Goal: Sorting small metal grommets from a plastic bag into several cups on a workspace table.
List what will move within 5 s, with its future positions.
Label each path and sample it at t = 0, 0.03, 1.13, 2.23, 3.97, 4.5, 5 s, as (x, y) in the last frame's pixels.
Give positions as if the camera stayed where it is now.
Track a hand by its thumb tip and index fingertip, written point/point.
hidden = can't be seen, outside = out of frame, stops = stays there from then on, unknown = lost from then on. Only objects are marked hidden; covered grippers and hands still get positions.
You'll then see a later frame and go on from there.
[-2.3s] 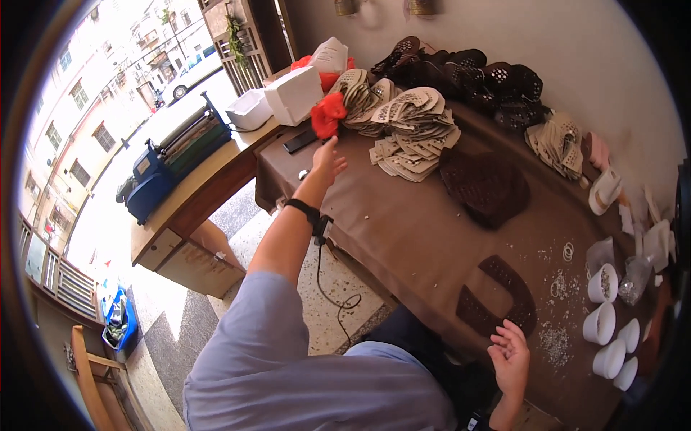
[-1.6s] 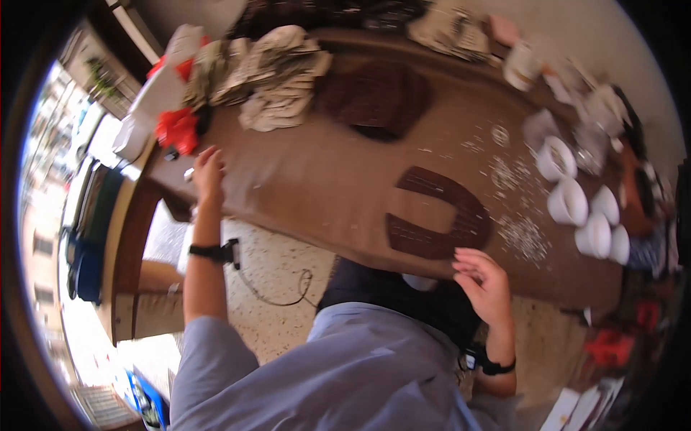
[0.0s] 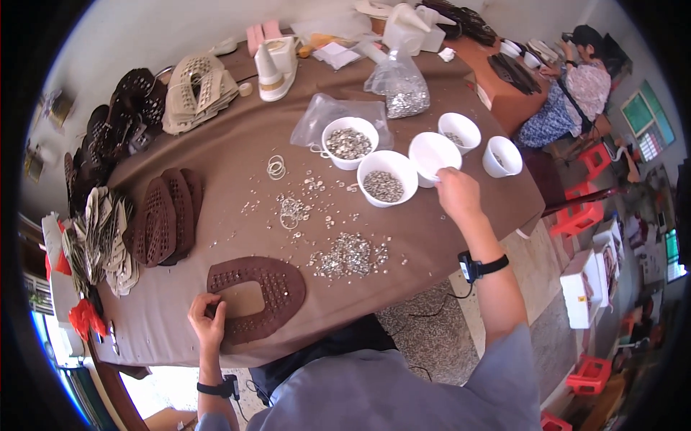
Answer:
stacked white plastic cups: (434, 157) (434, 156) (424, 149) (424, 149) (424, 149) (422, 147) (423, 157)
white cup with a few grommets: (459, 133) (459, 133) (475, 158) (477, 183) (438, 203) (412, 215) (412, 215)
right hand: (443, 183)/(444, 180) (439, 181)/(440, 178) (476, 177)/(476, 178) (478, 212)/(477, 206) (464, 207)/(470, 191) (437, 162)/(434, 161) (402, 147)/(414, 137)

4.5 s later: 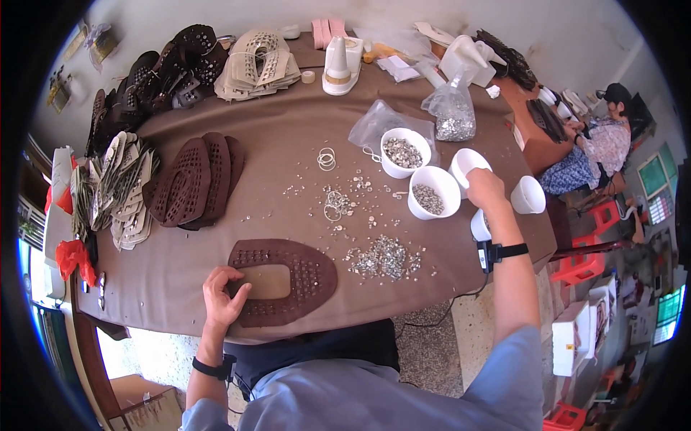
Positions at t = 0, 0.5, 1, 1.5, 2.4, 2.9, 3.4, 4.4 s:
white cup of small metal grommets: (433, 193) (433, 193) (433, 193) (433, 193) (433, 193) (433, 193) (434, 206) (467, 204)
stacked white plastic cups: (468, 169) (484, 175) stops
right hand: (473, 187)/(469, 186) (448, 166)/(458, 159) (395, 157)/(394, 154) (414, 147)/(412, 144) (383, 154)/(383, 150) (437, 212)/(436, 206) (443, 238)/(443, 235) (476, 227)/(476, 229)

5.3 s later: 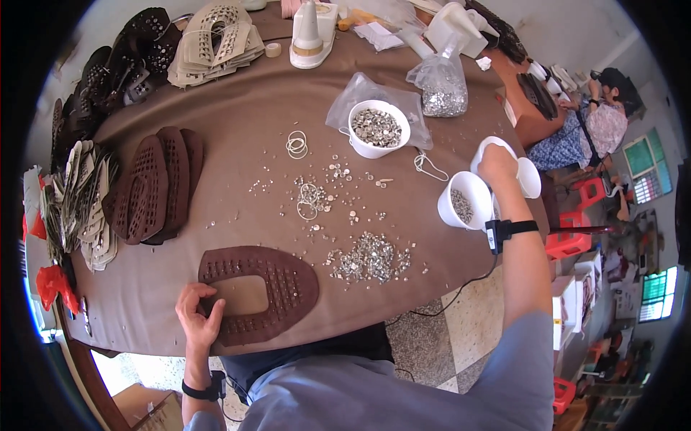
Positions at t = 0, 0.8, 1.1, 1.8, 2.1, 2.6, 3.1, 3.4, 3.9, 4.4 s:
knotted white elastic loop: (430, 167) (430, 167) (430, 167) (430, 167) (430, 167) (421, 164) (427, 170) (433, 162) (277, 112) (277, 112)
right hand: (483, 162)/(488, 157) (457, 145)/(451, 133) (450, 150)/(435, 146) (451, 152)/(439, 141) (447, 169)/(434, 159) (427, 170)/(431, 160) (423, 159)/(429, 151) (445, 146)/(450, 138) (338, 83)/(343, 80) (443, 143)/(441, 144)

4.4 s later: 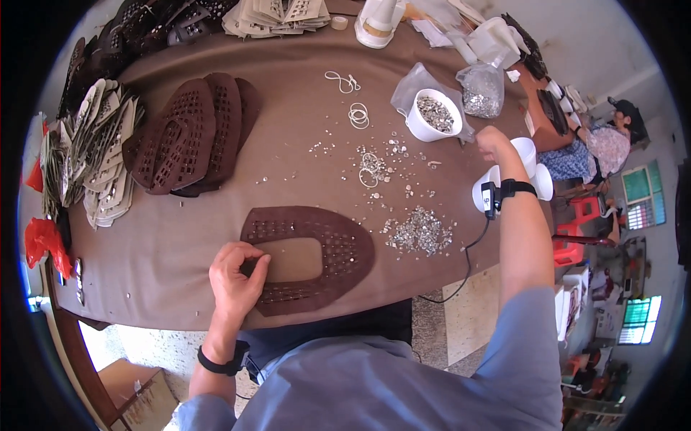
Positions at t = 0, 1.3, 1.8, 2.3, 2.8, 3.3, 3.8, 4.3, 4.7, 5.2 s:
left hand: (262, 257)/(257, 255) (250, 270)/(245, 267) (249, 270)/(242, 267) (255, 263)/(248, 260) (261, 251)/(256, 251) (261, 253)/(256, 254) (260, 254)/(255, 254) (257, 252)/(251, 251) (254, 249)/(249, 250) (248, 254)/(243, 256)
right hand: (476, 140)/(473, 141) (468, 150)/(461, 141) (477, 143)/(475, 141) (464, 166)/(460, 165) (437, 155)/(447, 152) (432, 168)/(436, 165) (427, 181)/(430, 168) (433, 189)/(434, 173) (458, 191)/(464, 189) (534, 177)/(538, 165)

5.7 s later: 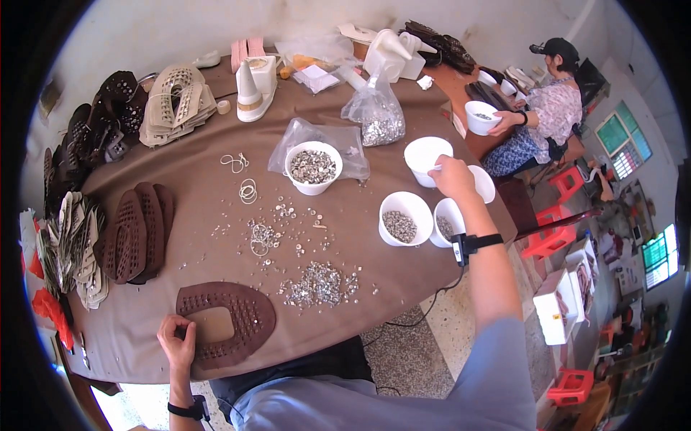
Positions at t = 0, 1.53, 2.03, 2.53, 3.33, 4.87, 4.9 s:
stacked white plastic cups: (428, 159) (424, 177) stops
white plastic cup: (482, 117) (445, 142) (446, 141) (466, 138) (448, 183) (467, 140) (464, 141)
right hand: (435, 175)/(440, 168) (450, 154)/(451, 146) (449, 154)/(456, 149) (476, 155)/(487, 146) (467, 190)/(467, 175) (469, 149)/(479, 148) (467, 149)/(476, 148)

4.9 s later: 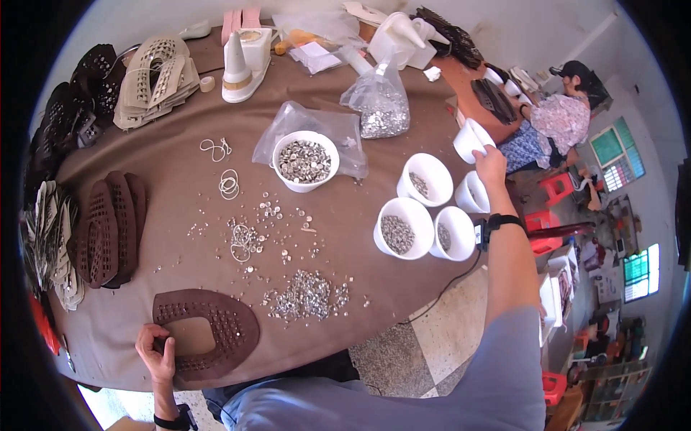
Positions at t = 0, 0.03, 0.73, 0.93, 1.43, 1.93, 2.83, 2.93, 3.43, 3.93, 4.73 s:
white cup of small metal grommets: (404, 228) (404, 228) (404, 228) (404, 228) (404, 228) (404, 228) (404, 228) (404, 228) (403, 228) (404, 205) (407, 213)
stacked white plastic cups: (425, 180) (425, 180) (425, 180) (425, 180) (404, 162) (382, 174) (347, 203) (347, 203) (347, 203) (347, 203) (357, 217)
white plastic cup: (473, 141) (469, 141) (457, 143) (461, 145) (461, 145) (461, 145) (461, 145) hidden hidden hidden hidden
left hand: (172, 338)/(163, 339) (172, 338)/(163, 339) (171, 336)/(161, 338) (172, 335)/(163, 336) (176, 336)/(166, 334) (176, 334)/(167, 332) (178, 330)/(170, 328) stops
right hand: (473, 150)/(482, 150) (470, 150)/(479, 149) (449, 155)/(460, 151) (436, 175)/(446, 163) (425, 159)/(429, 149) (403, 170)/(403, 160) (375, 176)/(382, 166) (384, 185)/(398, 176) (405, 253)/(407, 250) (403, 224)/(407, 204) (359, 246)/(360, 240)

